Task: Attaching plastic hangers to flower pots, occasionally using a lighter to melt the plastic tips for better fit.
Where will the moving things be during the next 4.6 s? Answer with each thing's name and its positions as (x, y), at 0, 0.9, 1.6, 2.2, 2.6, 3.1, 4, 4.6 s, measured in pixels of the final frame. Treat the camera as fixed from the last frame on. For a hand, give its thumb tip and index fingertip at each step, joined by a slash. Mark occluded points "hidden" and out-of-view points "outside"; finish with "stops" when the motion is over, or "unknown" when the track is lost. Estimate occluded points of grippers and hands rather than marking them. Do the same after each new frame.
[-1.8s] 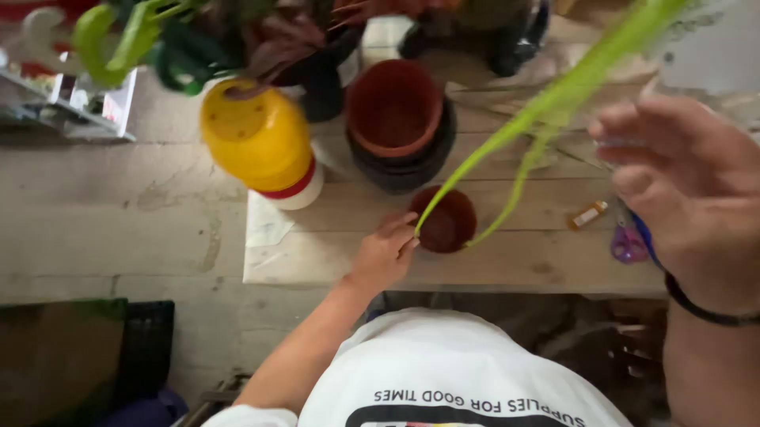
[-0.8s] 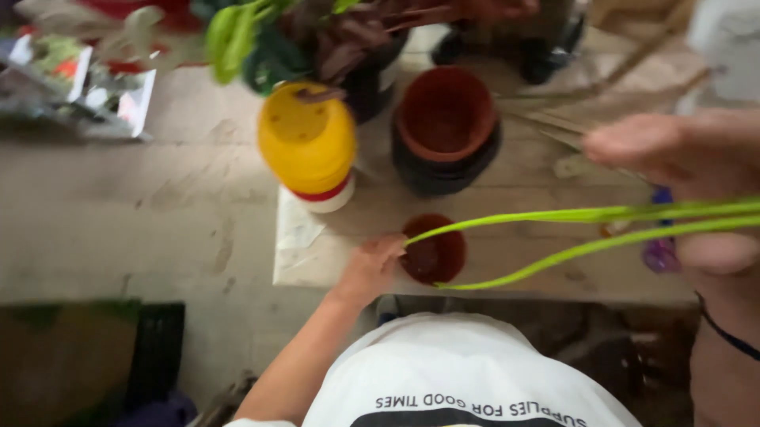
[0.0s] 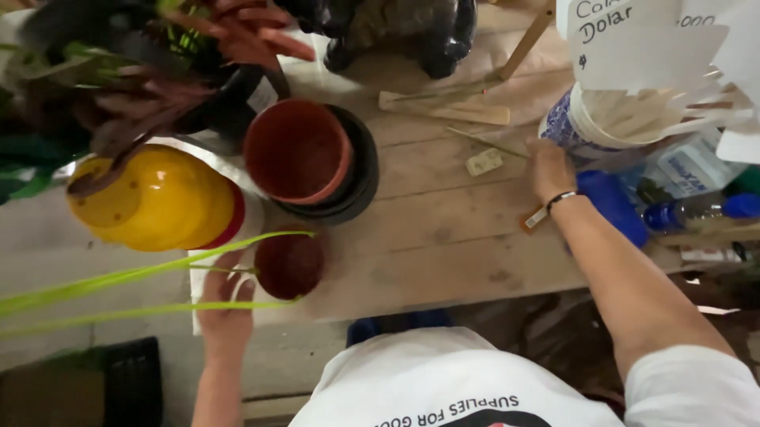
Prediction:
green incense stick: (493, 144) (455, 225) (453, 242) (491, 279) (495, 292) (498, 297) stops
orange lighter: (534, 218) (534, 218) (513, 232) (569, 286) (572, 298) stops
left hand: (247, 284)/(232, 254) (466, 261)/(471, 256) (403, 275)/(415, 262) (390, 293)/(426, 285) (388, 299)/(427, 292) (388, 303)/(430, 298) stops
right hand: (537, 159)/(526, 157) (485, 273)/(483, 265) (503, 238)/(503, 234) (561, 284)/(555, 310) (553, 301)/(555, 315) stops

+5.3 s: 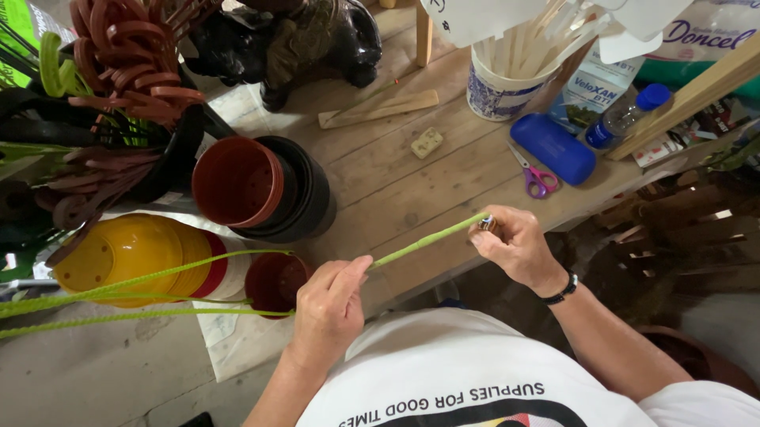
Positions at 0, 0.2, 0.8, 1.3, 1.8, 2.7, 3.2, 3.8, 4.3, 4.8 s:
green incense stick: (425, 241) (425, 240) (429, 242) (430, 242) (430, 242) (434, 240) (426, 230) (451, 199) (514, 186) (552, 200)
orange lighter: (486, 225) (485, 225) (489, 225) (490, 226) (490, 224) (494, 226) (487, 206) (510, 188) stops
left hand: (342, 277)/(366, 261) (342, 275)/(365, 260) (352, 274)/(369, 259) (352, 275)/(371, 260) (348, 279)/(371, 261) (358, 273)/(374, 260) (359, 264)/(373, 252) (407, 234)/(408, 216) (463, 217)/(457, 196) (430, 157)/(422, 144)
right hand: (476, 235)/(480, 246) (474, 233)/(486, 247) (477, 235)/(480, 245) (475, 233)/(483, 244) (479, 236)/(489, 246) (482, 231)/(509, 245) (483, 210)/(480, 205) (428, 243)/(433, 241) (469, 211)/(463, 214) (511, 222)/(505, 218)

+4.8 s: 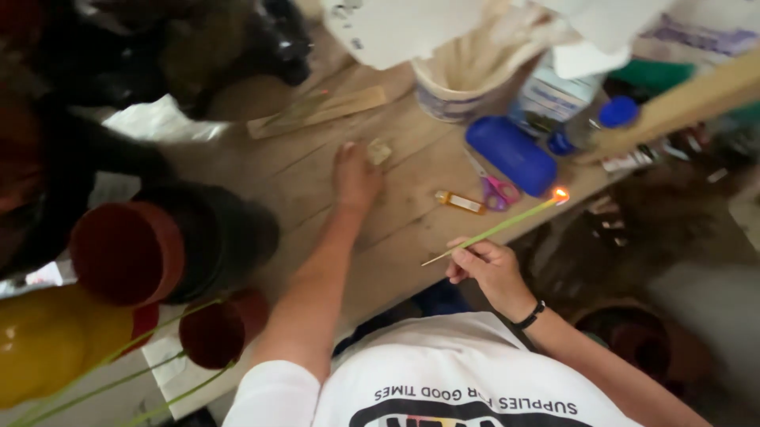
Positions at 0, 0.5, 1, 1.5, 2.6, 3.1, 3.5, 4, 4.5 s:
green incense stick: (499, 228) (550, 308) (614, 414) outside outside outside outside outside outside
small pale incense holder block: (378, 152) (445, 221) (514, 318) (569, 351) (534, 380) outside outside (559, 425) (526, 407)
left hand: (374, 167)/(365, 152) (446, 244)/(450, 206) (494, 329)/(528, 300) (549, 363)/(586, 331) (516, 408)/(549, 358) outside outside outside outside/(541, 404)
right hand: (455, 253)/(449, 248) (495, 318)/(486, 310) (552, 413)/(544, 401) outside/(637, 422) outside outside outside outside outside

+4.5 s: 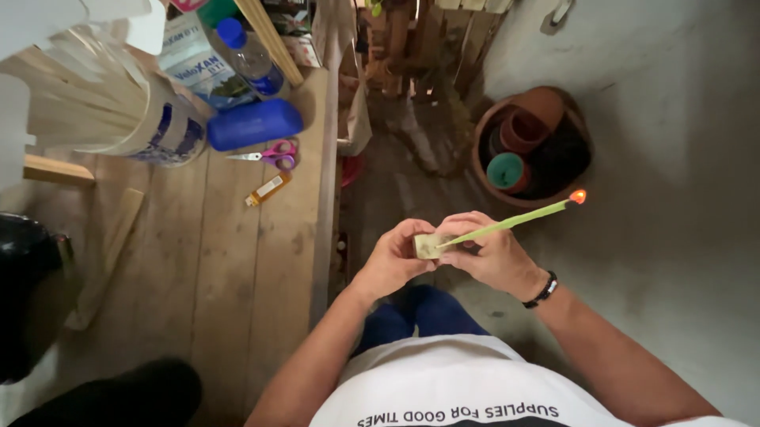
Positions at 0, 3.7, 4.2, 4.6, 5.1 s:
green incense stick: (511, 223) outside outside outside hidden
small pale incense holder block: (431, 246) outside outside outside hidden
right hand: (438, 258)/(434, 232) outside outside outside (395, 246)/(372, 224)

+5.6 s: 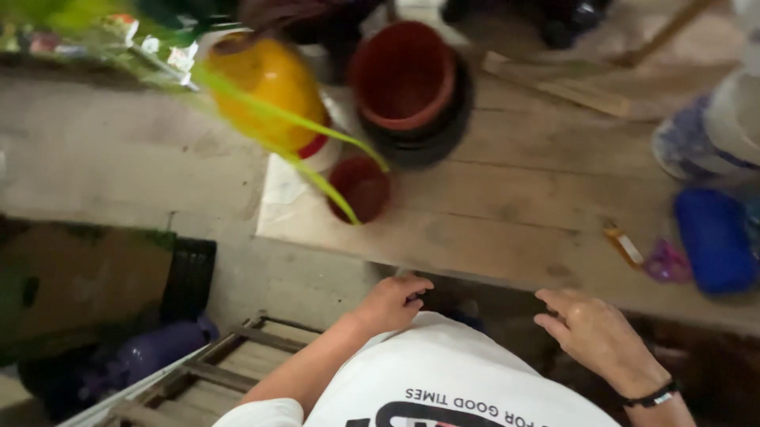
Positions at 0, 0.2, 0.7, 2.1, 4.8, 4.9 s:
small terracotta plastic pot: (359, 190) (359, 190) (359, 190) (222, 345) (220, 315) (217, 315)
lime green plastic pot hanger: (255, 113) (255, 113) (255, 113) outside (180, 340) (177, 339)
left hand: (418, 301)/(434, 288) (395, 283)/(407, 267) (257, 206)/(252, 191) outside (177, 348)/(160, 356) (174, 348)/(154, 358)
right hand: (544, 322)/(542, 296) (519, 310)/(518, 283) (468, 291)/(468, 266) unknown

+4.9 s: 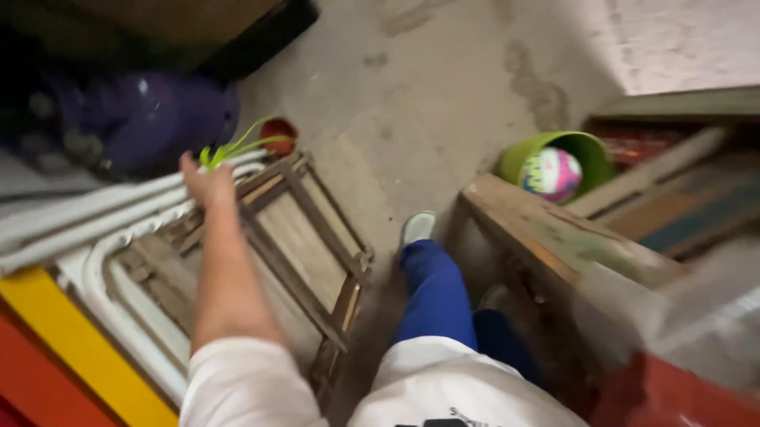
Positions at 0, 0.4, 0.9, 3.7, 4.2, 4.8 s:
left hand: (227, 165)/(190, 153) (435, 215)/(438, 181) outside outside outside outside
right hand: (625, 378)/(668, 368) outside outside outside outside outside

